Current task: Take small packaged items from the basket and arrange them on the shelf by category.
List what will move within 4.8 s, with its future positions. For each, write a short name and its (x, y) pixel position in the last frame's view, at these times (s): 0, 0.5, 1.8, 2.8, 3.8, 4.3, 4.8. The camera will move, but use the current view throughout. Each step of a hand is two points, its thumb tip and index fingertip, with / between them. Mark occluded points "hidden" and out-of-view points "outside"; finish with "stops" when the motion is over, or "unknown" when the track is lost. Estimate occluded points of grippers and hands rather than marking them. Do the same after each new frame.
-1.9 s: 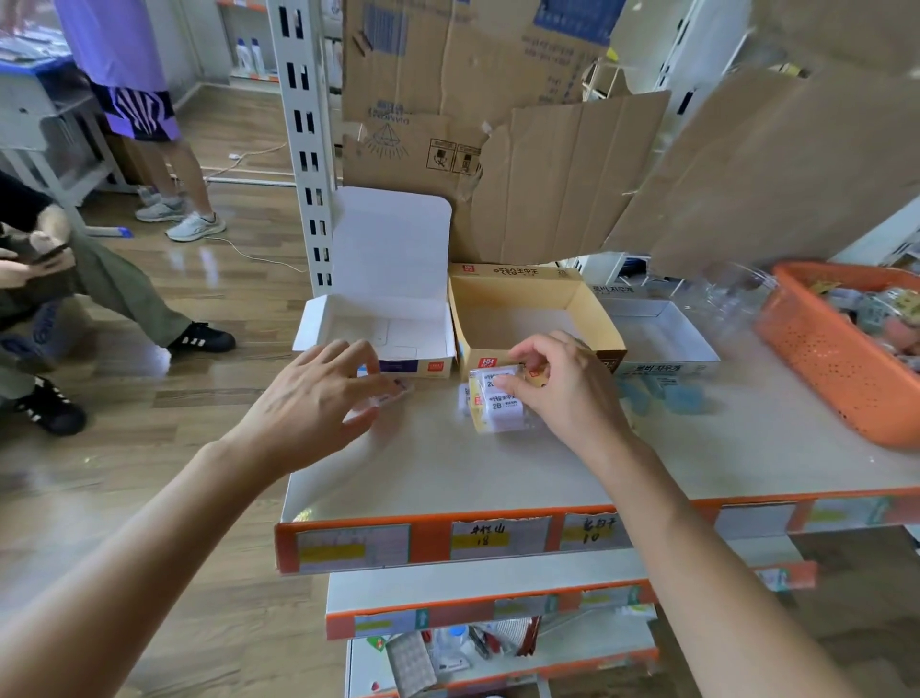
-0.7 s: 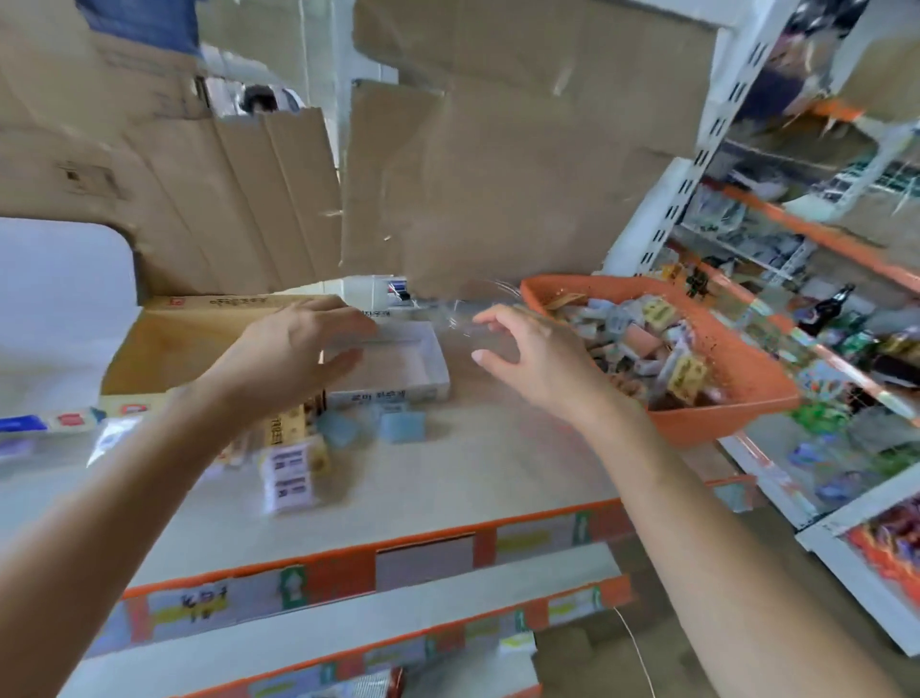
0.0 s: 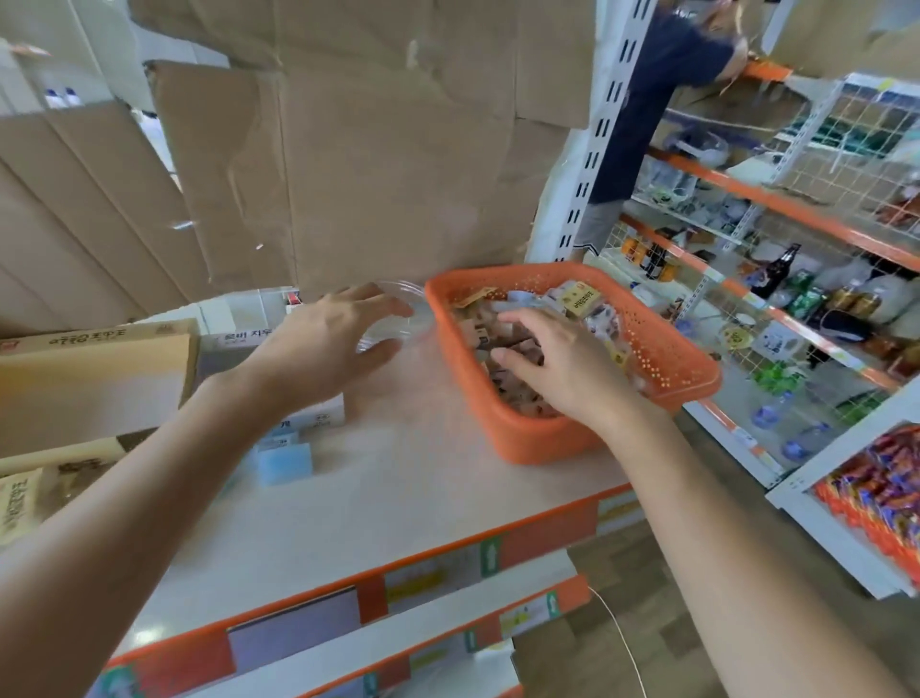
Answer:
eraser pack with yellow header: (602, 370) (602, 370) (611, 337) (540, 304) (390, 353) (210, 445) (121, 487)
small pink eraser: hidden hidden hidden (406, 289) (391, 351) (385, 378) (385, 378)
left hand: (395, 337)/(411, 307) (525, 315)/(521, 296) (549, 383)/(564, 368) (414, 293)/(410, 275) (218, 372)/(232, 341) outside outside
right hand: (492, 345)/(494, 310) (589, 324)/(568, 312) (591, 340)/(604, 325) (526, 307)/(520, 291) (374, 353)/(371, 339) (196, 448)/(189, 424) (97, 492)/(131, 445)

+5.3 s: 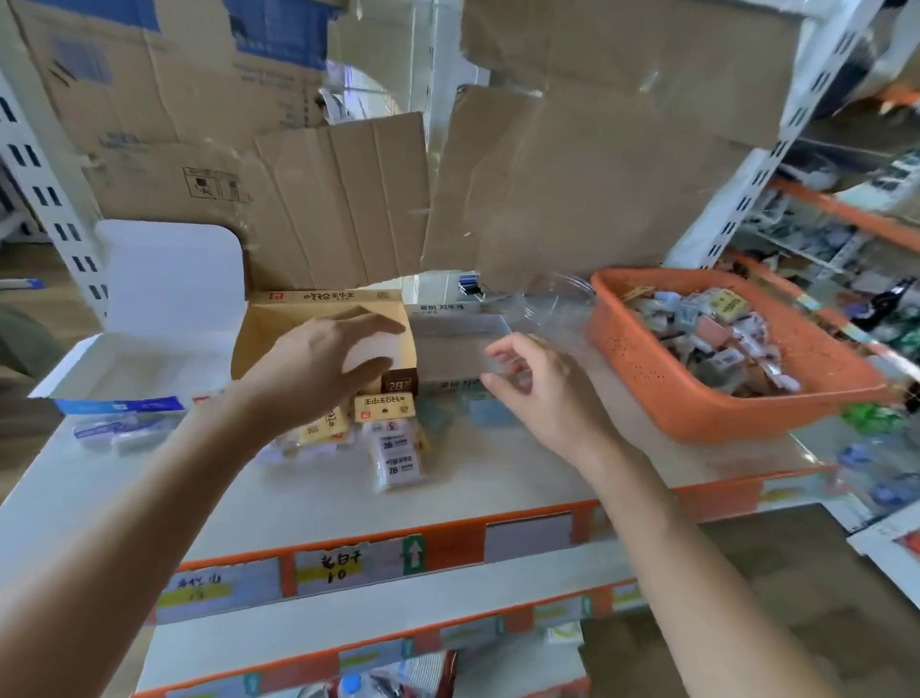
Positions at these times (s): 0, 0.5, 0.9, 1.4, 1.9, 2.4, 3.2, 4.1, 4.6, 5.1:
eraser pack with yellow header: (640, 303) (640, 303) (640, 303) (640, 302) (634, 296) (654, 266) (532, 314) (260, 485) (246, 503) (240, 497)
eraser pack with yellow header: hidden hidden hidden hidden (656, 309) (662, 302) (608, 310) (334, 483) (317, 491) (306, 489)
left hand: (389, 355)/(404, 323) (594, 328)/(597, 302) (672, 317)/(655, 293) (655, 326)/(636, 300) (640, 292)/(628, 300) (652, 260)/(658, 248) (515, 313)/(535, 291) (240, 480)/(257, 463) (261, 529)/(246, 493) (260, 516)/(248, 483)
right hand: (483, 374)/(486, 356) (690, 327)/(675, 314) (734, 323)/(719, 306) (694, 315)/(669, 281) (649, 327)/(652, 308) (672, 299)/(659, 285) (617, 316)/(610, 290) (347, 481)/(340, 452) (342, 521)/(337, 457) (341, 496)/(338, 444)

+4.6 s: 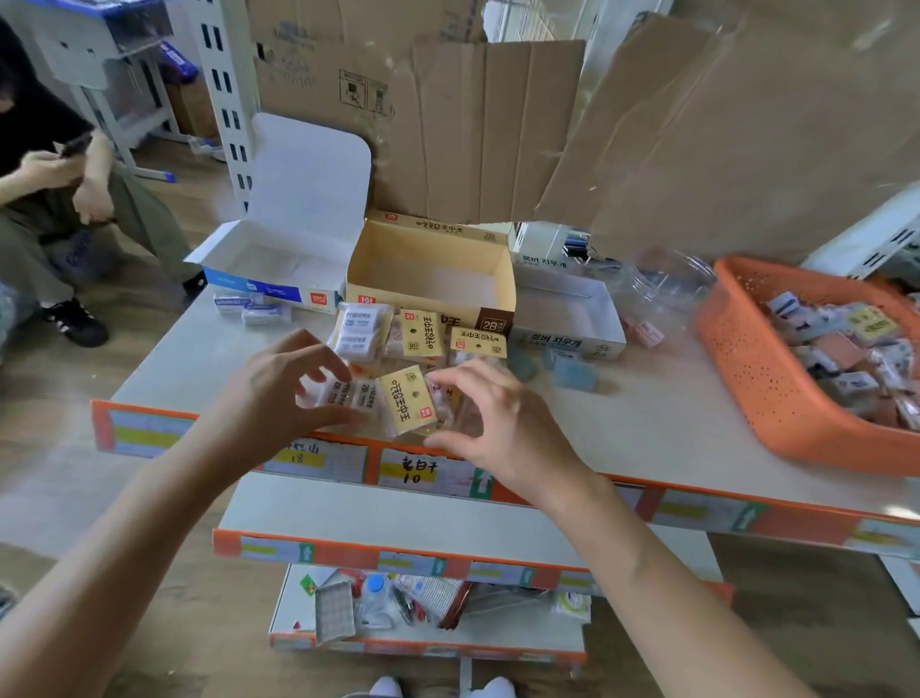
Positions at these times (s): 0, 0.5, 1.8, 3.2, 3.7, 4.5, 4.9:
bunch of blue-and-white erasers: hidden hidden hidden (793, 358) (788, 359) (836, 348) (883, 335)
left hand: (354, 420)/(347, 385) (357, 407)/(353, 376) (805, 320)/(800, 298) (812, 313)/(805, 302) (810, 315)/(803, 307) (820, 321)/(807, 312) (785, 372)/(798, 363)
right hand: (425, 432)/(430, 375) (430, 410)/(435, 363) (879, 330)/(843, 306) (778, 379)/(766, 364) (783, 379)/(756, 362) (822, 363)/(799, 338) (859, 342)/(850, 320)

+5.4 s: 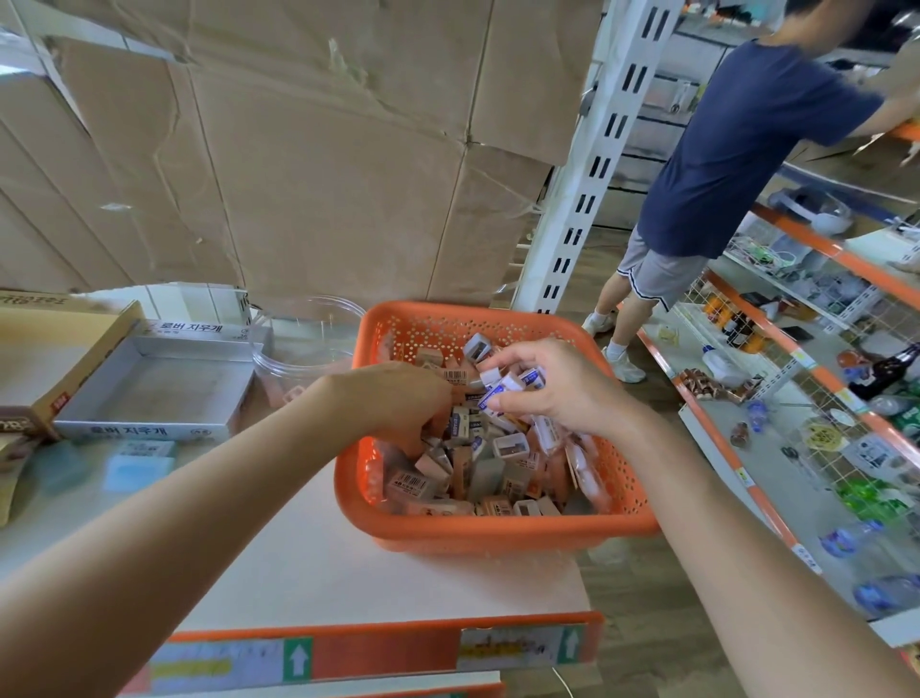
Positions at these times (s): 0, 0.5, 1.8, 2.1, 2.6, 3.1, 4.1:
bunch of blue-and-white erasers: (509, 387) (520, 370) (117, 411) (46, 409) outside outside outside
pair of blue-and-white erasers: hidden (433, 372) outside outside outside outside outside
left hand: (426, 446)/(424, 443) (443, 372)/(460, 356) outside/(35, 377) outside outside outside outside
right hand: (481, 398)/(477, 368) (492, 380)/(489, 344) (72, 435)/(96, 386) outside/(9, 391) outside outside outside

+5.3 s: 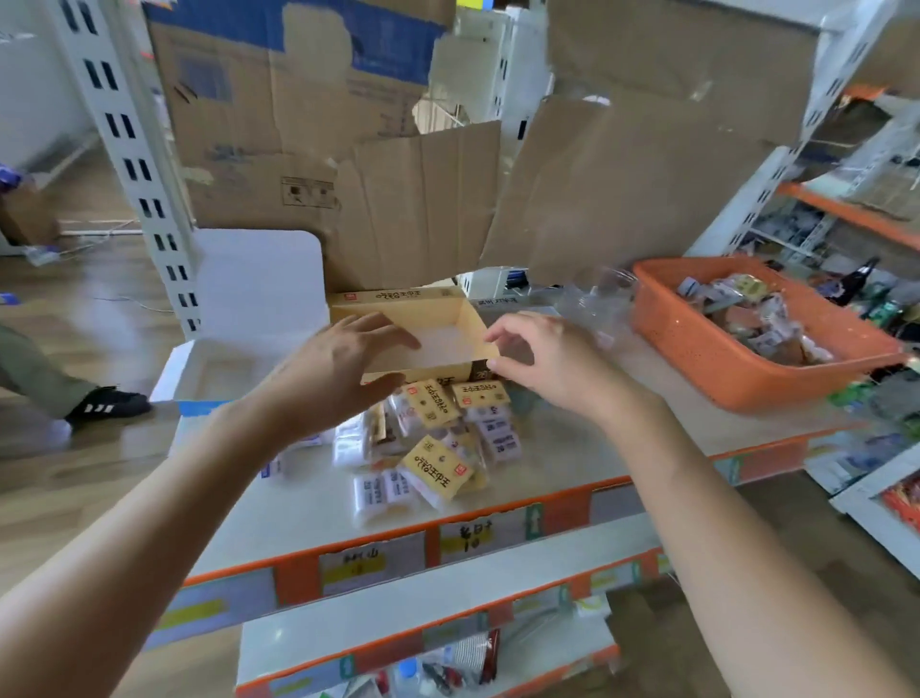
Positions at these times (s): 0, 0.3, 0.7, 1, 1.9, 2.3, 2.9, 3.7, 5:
left hand: (403, 373)/(418, 341) (526, 348)/(536, 320) (640, 336)/(620, 313) (655, 324)/(646, 301) (717, 294)/(704, 282) (723, 291)/(709, 286) (720, 292)/(709, 287) stops
right hand: (485, 356)/(482, 338) (604, 349)/(593, 329) (673, 342)/(657, 319) (704, 320)/(689, 300) (731, 312)/(702, 298) (710, 338)/(681, 313) (716, 358)/(690, 340) (724, 361)/(688, 336) (722, 355)/(699, 348)

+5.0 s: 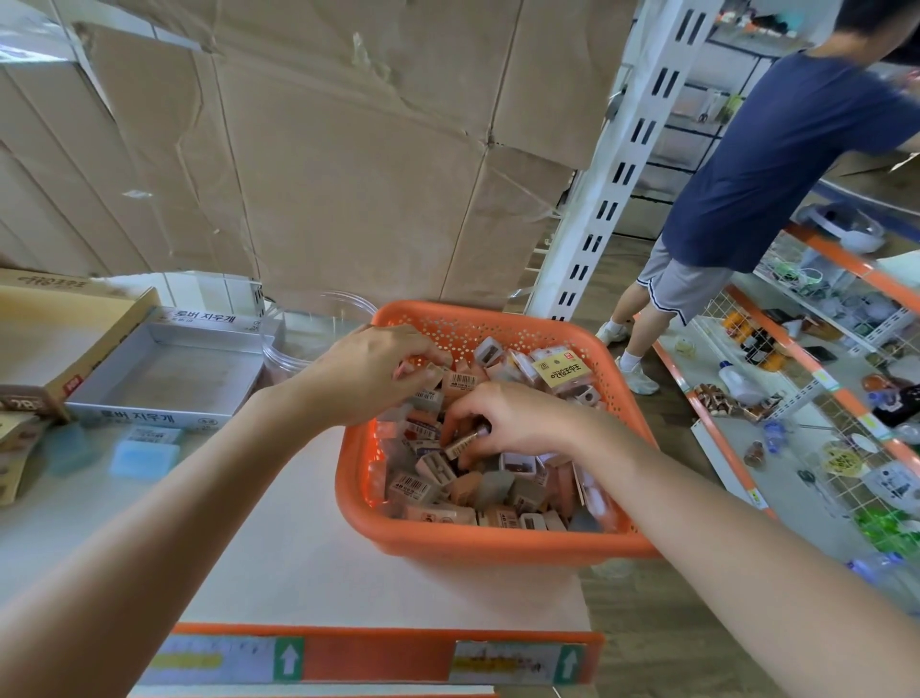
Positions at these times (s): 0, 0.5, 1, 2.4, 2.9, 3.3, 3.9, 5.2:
small blue-and-white eraser: (466, 440) (505, 380) (508, 402) (239, 372) (161, 425) (184, 402) outside hidden
light blue eraser with barcode: hidden hidden hidden (94, 381) (86, 461) (83, 467) (83, 467) hidden
right hand: (454, 460)/(437, 441) (485, 385)/(476, 381) (492, 406)/(483, 394) (240, 381)/(232, 372) (158, 434)/(149, 428) (180, 412)/(171, 398) outside outside

